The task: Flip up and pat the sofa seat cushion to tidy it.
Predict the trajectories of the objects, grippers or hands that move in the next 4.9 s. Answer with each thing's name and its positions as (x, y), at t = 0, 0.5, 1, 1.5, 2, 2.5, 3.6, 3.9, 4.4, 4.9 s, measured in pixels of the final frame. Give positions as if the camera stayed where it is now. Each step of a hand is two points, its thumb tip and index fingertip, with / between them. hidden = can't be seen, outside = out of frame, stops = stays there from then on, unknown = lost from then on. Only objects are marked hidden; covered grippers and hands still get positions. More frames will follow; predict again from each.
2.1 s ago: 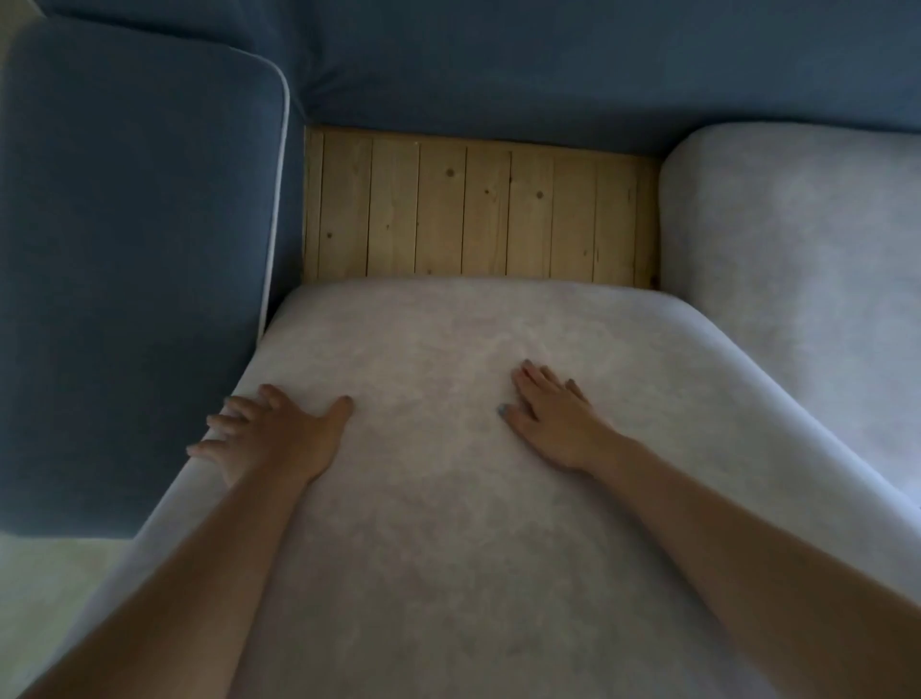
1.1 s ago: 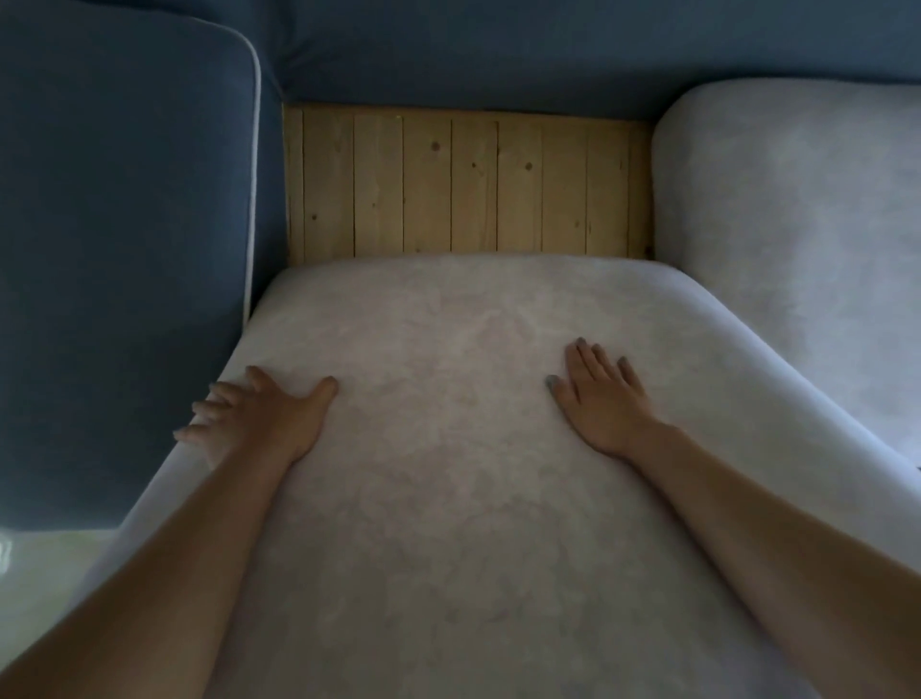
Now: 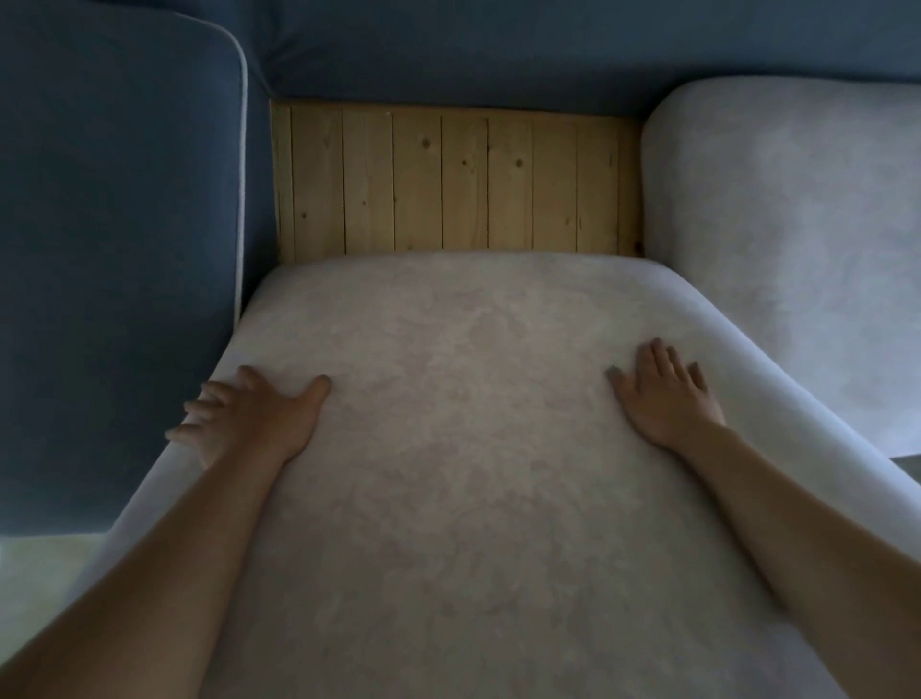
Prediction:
light grey sofa seat cushion: (460, 502) (466, 495) (470, 495) (472, 492) (475, 489) (487, 496) (475, 482) (467, 480) (442, 483) (424, 494)
left hand: (324, 375)/(234, 371) (323, 374)/(232, 372) (322, 376)/(233, 373) (321, 376)/(231, 373) (318, 373)/(231, 370) (290, 375)/(227, 378) (252, 391)/(215, 372) (253, 388)/(215, 369) (230, 407)/(205, 373) (226, 419)/(205, 380)
right hand: (617, 364)/(650, 336) (645, 357)/(684, 330) (668, 352)/(713, 327) (695, 341)/(745, 333) (711, 349)/(757, 346) (699, 365)/(748, 343) (574, 342)/(603, 335) (517, 339)/(547, 327) (419, 402)/(458, 371) (349, 358)/(389, 325)

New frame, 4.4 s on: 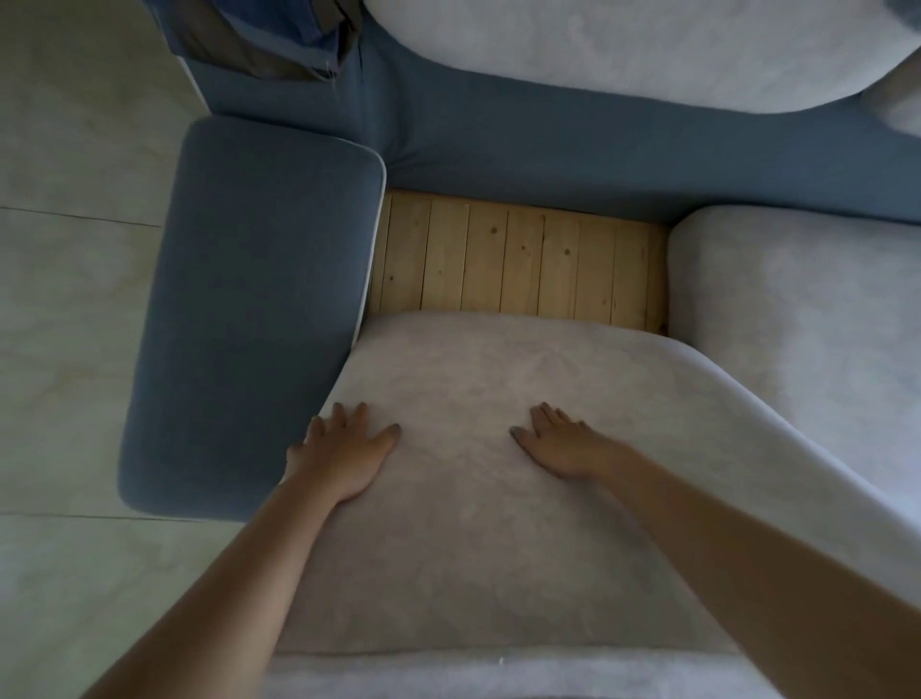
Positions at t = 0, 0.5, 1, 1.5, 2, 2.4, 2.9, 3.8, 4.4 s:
light grey sofa seat cushion: (530, 497) (522, 501) (511, 501) (496, 511) (485, 522) (480, 522) (480, 529) (512, 538) (530, 547)
left hand: (393, 425)/(363, 399) (392, 433)/(366, 404) (385, 444)/(356, 409) (373, 459)/(349, 424) (358, 489)/(340, 444) (341, 542)/(326, 476) (316, 555)/(322, 488) (345, 574)/(351, 509) (428, 594)/(415, 521)
right hand: (514, 436)/(536, 417) (475, 399)/(494, 378) (448, 370)/(465, 350) (408, 414)/(417, 389) (360, 432)/(357, 406) (341, 401)/(341, 379) (310, 436)/(307, 433) (378, 430)/(382, 400) (448, 411)/(454, 381)

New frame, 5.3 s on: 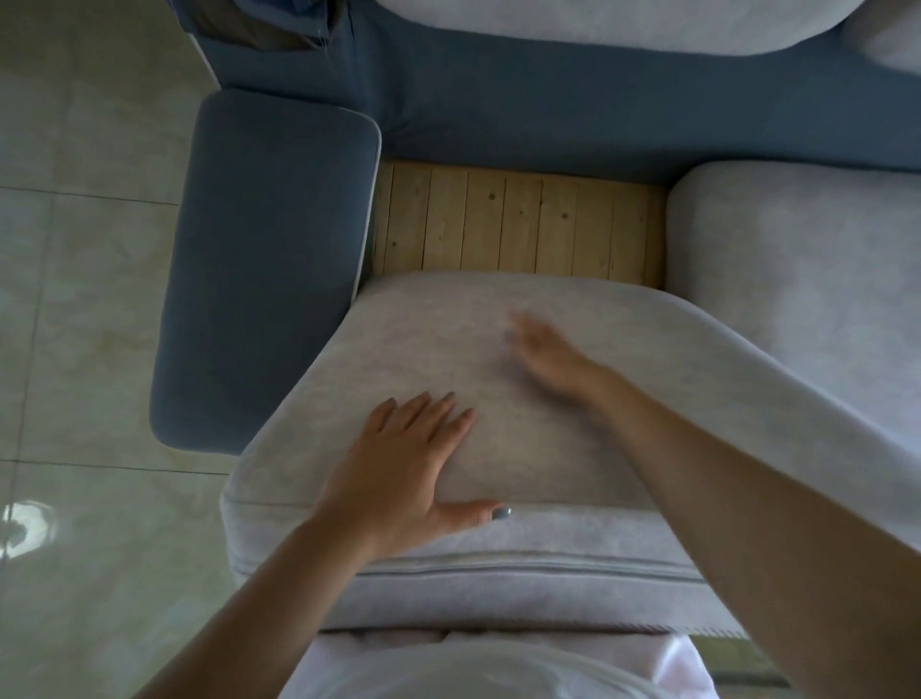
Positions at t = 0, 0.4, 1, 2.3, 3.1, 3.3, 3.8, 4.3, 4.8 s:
light grey sofa seat cushion: (525, 447) (533, 446) (548, 446) (569, 448) (583, 449) (580, 447) (580, 443) (587, 438) (588, 435)
left hand: (505, 510)/(479, 403) (548, 539)/(503, 430) (585, 529)/(554, 407) (648, 528)/(620, 406) (698, 533)/(649, 408) (693, 528)/(649, 408) (692, 525)/(655, 410) (734, 531)/(690, 410) (733, 517)/(693, 407)
right hand: (501, 344)/(505, 321) (514, 365)/(527, 348) (556, 363)/(561, 352) (641, 384)/(641, 367) (709, 347)/(718, 324) (705, 371)/(704, 361) (723, 394)/(723, 381) (746, 371)/(753, 356) (775, 353)/(793, 345)

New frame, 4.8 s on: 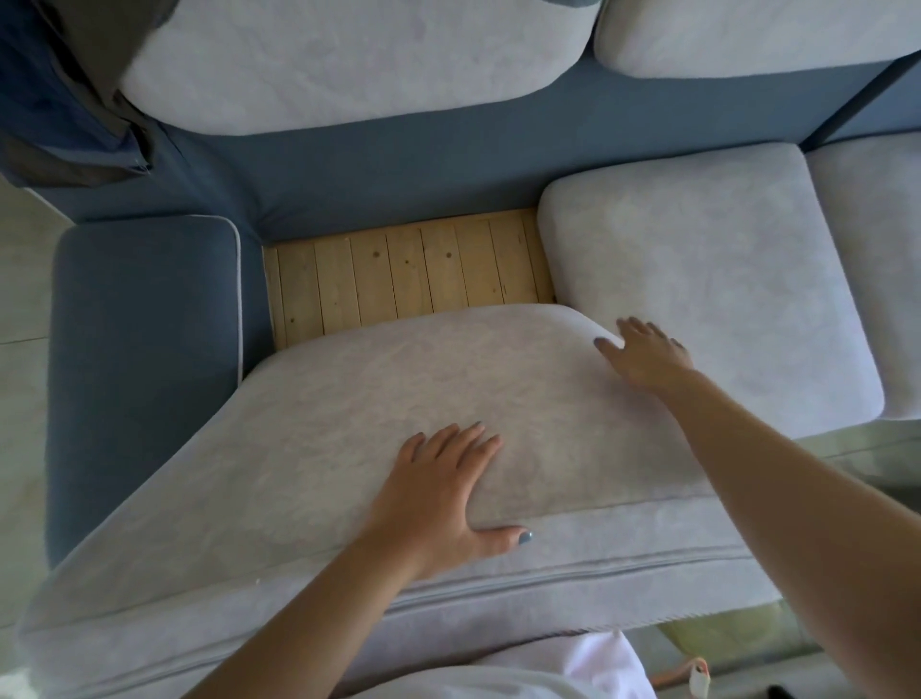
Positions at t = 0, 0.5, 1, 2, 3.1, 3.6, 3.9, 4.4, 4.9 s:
light grey sofa seat cushion: (429, 476) (438, 475) (443, 474) (426, 486) (382, 486) (349, 489) (327, 489) (278, 506) (223, 528)
left hand: (520, 531)/(498, 428) (525, 528)/(497, 428) (525, 526)/(497, 440) (515, 533)/(489, 424) (345, 532)/(344, 488) (236, 560)/(241, 523) (169, 580)/(168, 538) (89, 618)/(66, 555) (53, 618)/outside
right hand: (597, 350)/(621, 336) (624, 360)/(657, 361) (659, 386)/(677, 380) (529, 420)/(539, 386) (399, 409)/(420, 377) (332, 433)/(356, 405) (291, 414)/(321, 391) (171, 481)/(209, 450) (47, 495)/(82, 440)

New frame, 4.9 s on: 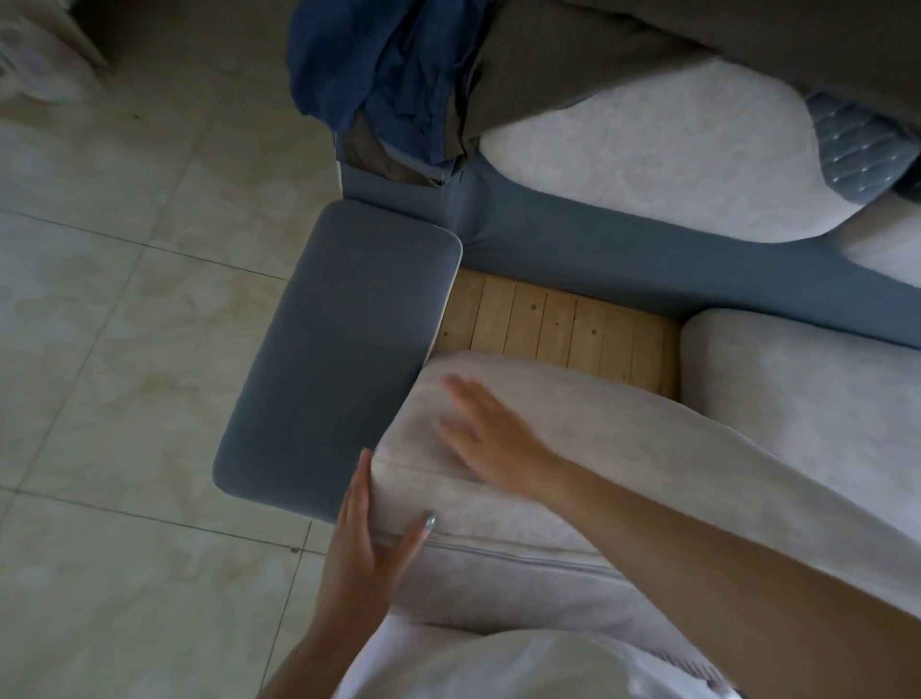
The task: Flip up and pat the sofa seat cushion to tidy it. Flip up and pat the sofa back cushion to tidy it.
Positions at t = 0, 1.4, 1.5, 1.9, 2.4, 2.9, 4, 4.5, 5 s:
light grey sofa seat cushion: (604, 504) (655, 474) (667, 462) (717, 360) (703, 287) (687, 280) (581, 282) (586, 278) (615, 270)
left hand: (433, 521)/(368, 446) (475, 504)/(497, 439) (513, 507)/(531, 432) (570, 357)/(614, 292) (595, 174)/(644, 126) (647, 316)/(663, 302) (531, 412)/(531, 403) (527, 418)/(530, 412) (533, 440)/(533, 432)
right hand: (436, 420)/(439, 385) (628, 517)/(595, 471) (641, 480)/(609, 435) (702, 328)/(714, 286) (724, 204)/(740, 171) (701, 280)/(706, 266) (579, 421)/(578, 413) (580, 435)/(579, 427) (569, 444)/(562, 448)

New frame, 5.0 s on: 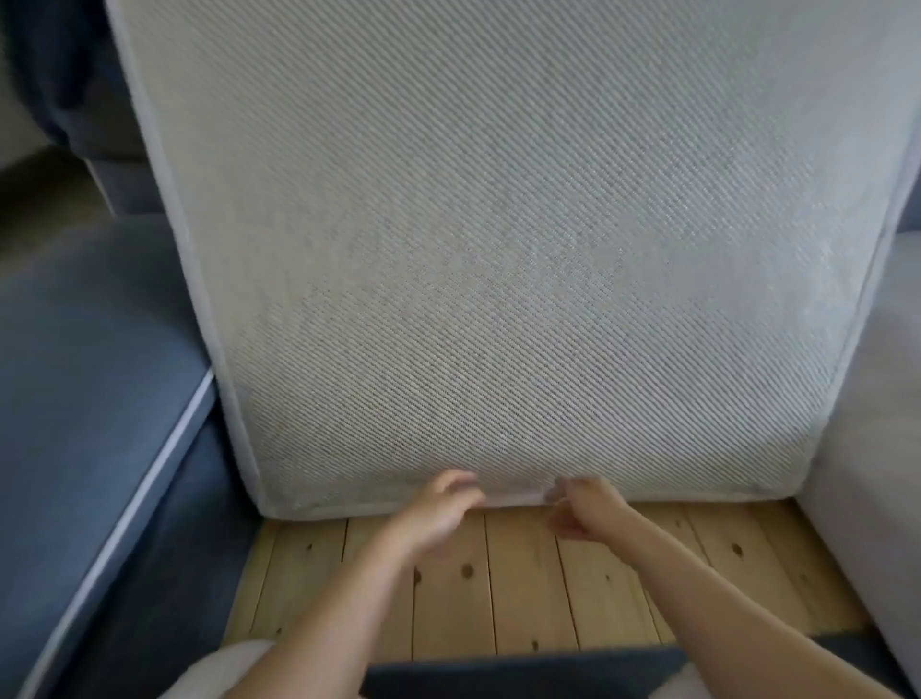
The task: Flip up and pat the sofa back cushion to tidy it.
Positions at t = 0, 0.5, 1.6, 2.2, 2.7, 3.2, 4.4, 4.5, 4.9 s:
light grey sofa seat cushion: (518, 202) (493, 141) stops
left hand: (480, 489)/(480, 480) (238, 157)/(234, 115) outside outside outside outside outside outside outside
right hand: (562, 485)/(553, 502) (366, 188)/(350, 187) outside outside outside outside outside outside outside

